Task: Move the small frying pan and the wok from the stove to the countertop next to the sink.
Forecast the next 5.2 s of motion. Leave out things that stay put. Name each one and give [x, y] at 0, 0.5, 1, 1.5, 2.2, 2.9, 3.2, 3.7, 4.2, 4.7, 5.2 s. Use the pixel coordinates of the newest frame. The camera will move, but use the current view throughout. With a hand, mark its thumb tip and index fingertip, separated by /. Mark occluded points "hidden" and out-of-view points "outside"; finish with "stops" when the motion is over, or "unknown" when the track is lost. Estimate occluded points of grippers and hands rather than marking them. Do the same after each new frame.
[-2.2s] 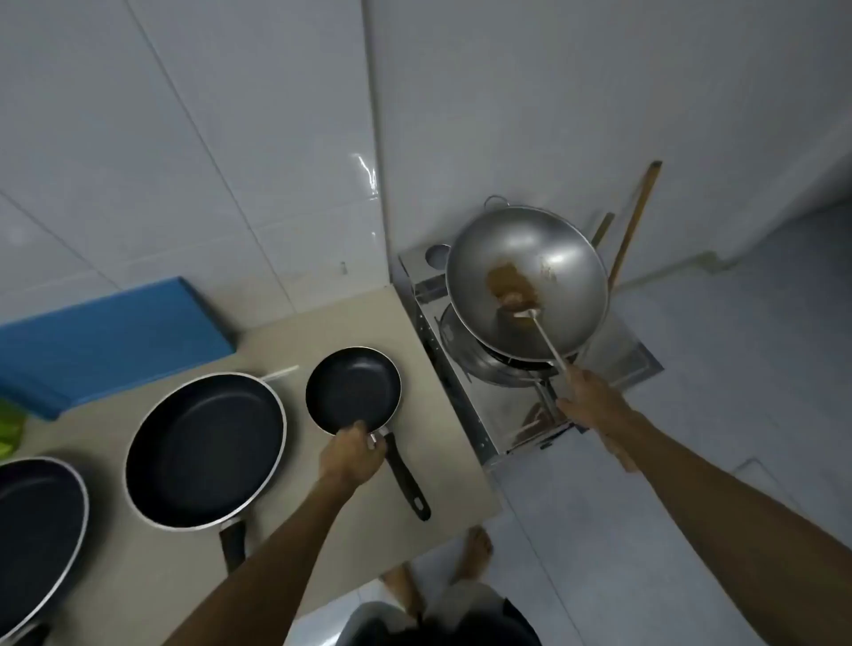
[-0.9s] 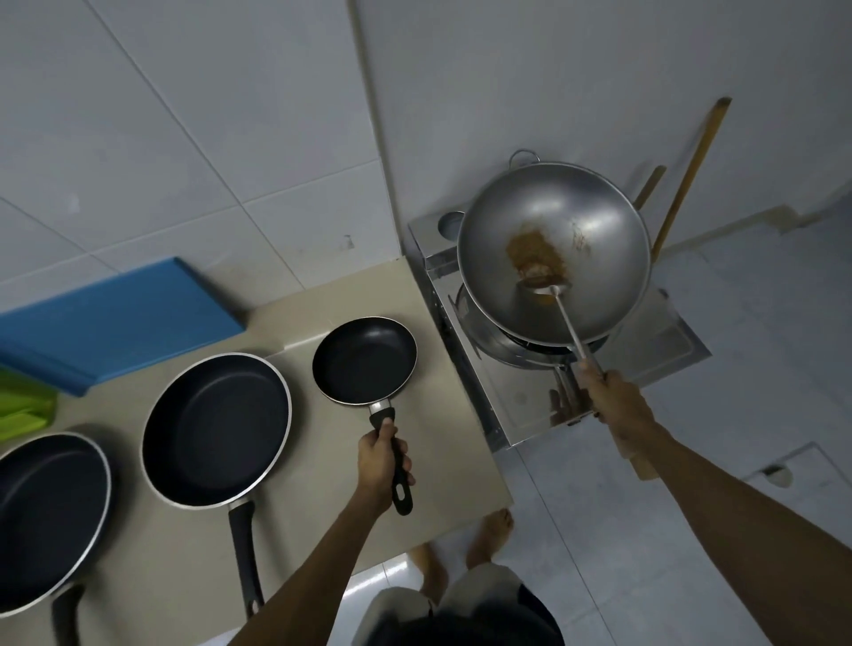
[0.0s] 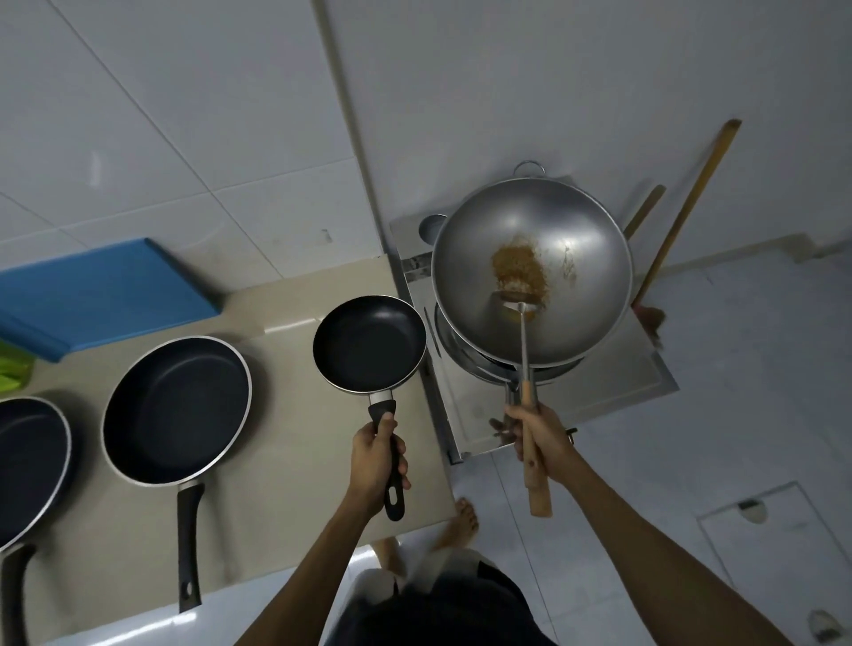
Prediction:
small black frying pan: [370, 345] [367, 348] [363, 358] [271, 397] outside outside outside outside outside outside outside
steel wok with wooden handle: [531, 272] [532, 272] [531, 276] [479, 303] [183, 379] outside outside outside outside outside outside
metal spatula with wooden handle: [526, 369] [533, 369] [532, 374] [497, 411] [220, 533] outside outside outside outside outside outside
left hand: [389, 416]/[401, 436] [386, 422]/[398, 438] [385, 434]/[395, 449] [308, 476]/[323, 491] outside outside outside outside outside outside outside
right hand: [506, 412]/[510, 418] [517, 411]/[513, 421] [532, 392]/[520, 425] [498, 437]/[493, 479] [193, 588]/outside outside outside outside outside outside outside

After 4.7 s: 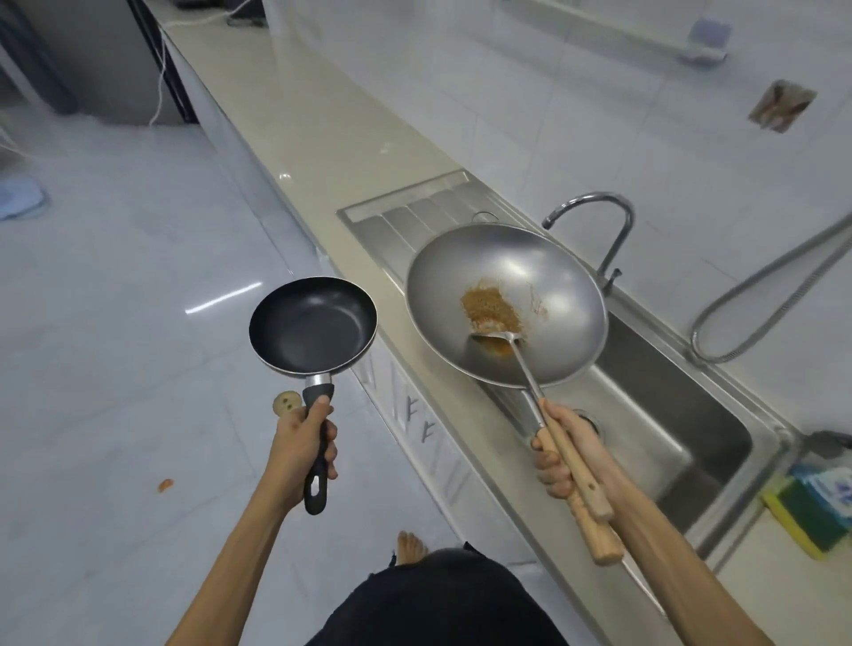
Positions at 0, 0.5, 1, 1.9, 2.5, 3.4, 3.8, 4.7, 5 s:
small black frying pan: [313, 328] [272, 227] [227, 164] [299, 130] [345, 130] [370, 143] stops
steel wok with wooden handle: [506, 305] [425, 217] [395, 186] [412, 178] [425, 182] [424, 173] [434, 188] [436, 188] [429, 184]
metal spatula with wooden handle: [537, 393] [435, 275] [364, 226] [368, 202] [376, 203] [376, 197] [383, 217] [382, 217] [372, 214]
left hand: [327, 398]/[334, 415] [279, 279]/[287, 292] [212, 202]/[216, 216] [271, 161]/[264, 162] [314, 156]/[306, 154] [333, 165]/[328, 162] [334, 167]/[332, 170] [325, 168]/[326, 170] [338, 150]/[337, 144]
right hand: [537, 406]/[540, 450] [433, 285]/[432, 314] [358, 231]/[341, 250] [363, 204]/[343, 213] [369, 207]/[347, 214] [360, 200]/[346, 211] [353, 222]/[355, 230] [353, 219]/[364, 235] [365, 202]/[374, 235]

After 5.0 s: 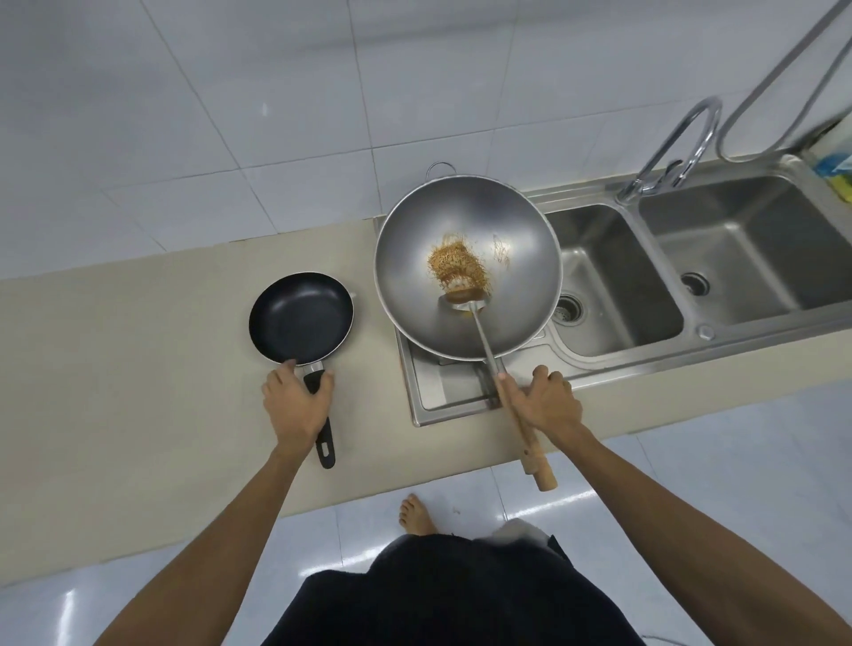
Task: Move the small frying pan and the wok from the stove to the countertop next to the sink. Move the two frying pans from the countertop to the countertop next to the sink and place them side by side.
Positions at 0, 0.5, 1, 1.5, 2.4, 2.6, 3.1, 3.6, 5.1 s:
left hand: [329, 375]/[294, 371] [563, 344]/[525, 315] [830, 353]/[797, 314] outside outside outside outside outside outside
right hand: [504, 373]/[536, 381] [683, 376]/[698, 374] outside outside outside outside outside outside outside

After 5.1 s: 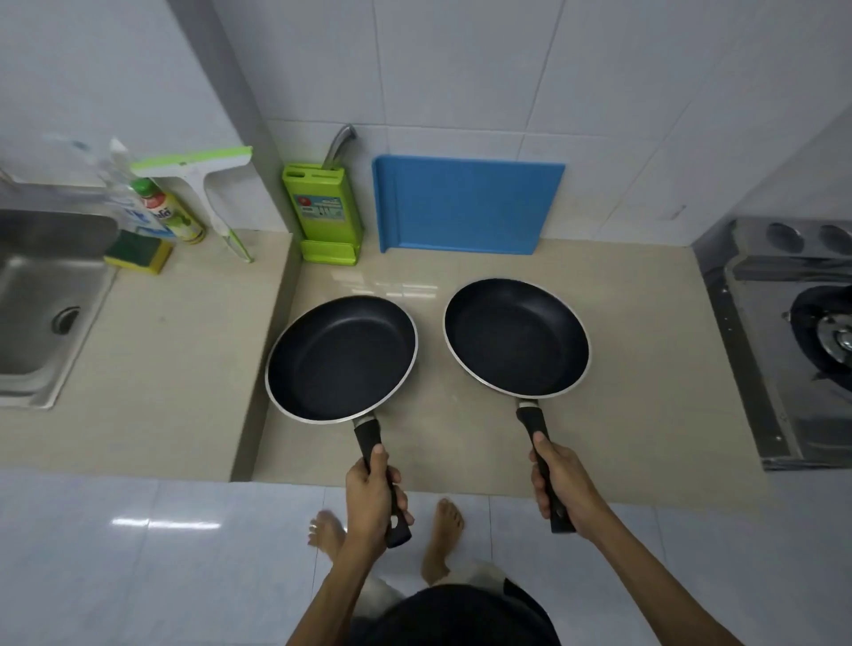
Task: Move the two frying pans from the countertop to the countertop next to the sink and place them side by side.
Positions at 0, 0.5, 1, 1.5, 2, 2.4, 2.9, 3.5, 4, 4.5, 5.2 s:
large black frying pan: [516, 338] [484, 336] [227, 338] outside outside outside outside outside outside outside outside
large black frying pan: [342, 358] [262, 354] outside outside outside outside outside outside outside outside outside
left hand: [381, 448]/[394, 469] [258, 508]/[282, 527] outside outside outside outside outside outside outside outside outside
right hand: [533, 436]/[531, 466] [491, 470]/[488, 501] [201, 522]/[204, 554] outside outside outside outside outside outside outside outside

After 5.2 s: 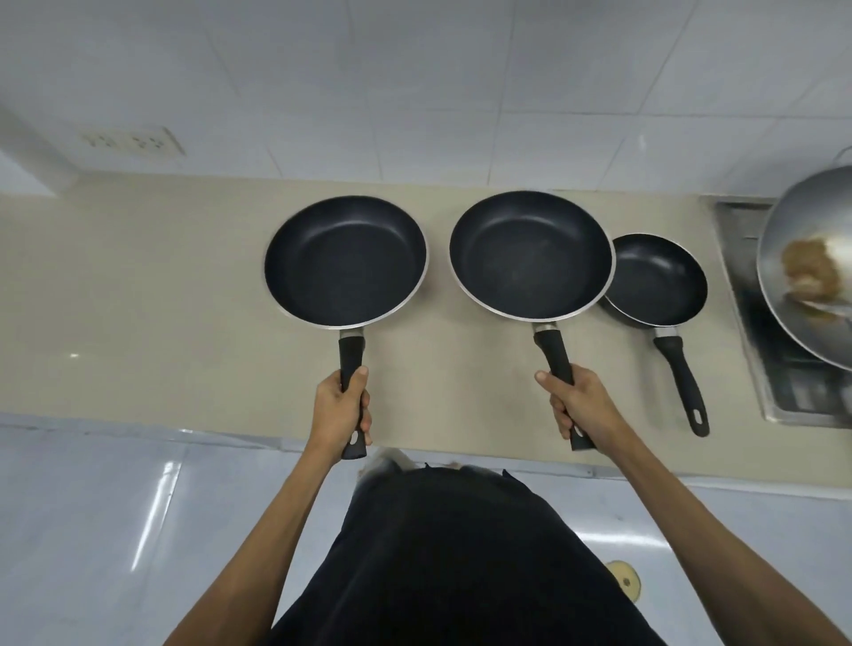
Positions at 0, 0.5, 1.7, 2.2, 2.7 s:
large black frying pan: [532, 256] [515, 251] [501, 247] stops
large black frying pan: [346, 261] [339, 236] [348, 242] [354, 243] [355, 243]
left hand: [363, 369]/[361, 390] [355, 341]/[353, 361] [360, 339]/[357, 358] [365, 342]/[364, 356] [366, 341]/[365, 357]
right hand: [538, 376]/[553, 390] [523, 361]/[538, 374] [509, 358]/[518, 367] [501, 351]/[511, 362] [501, 354]/[511, 363]

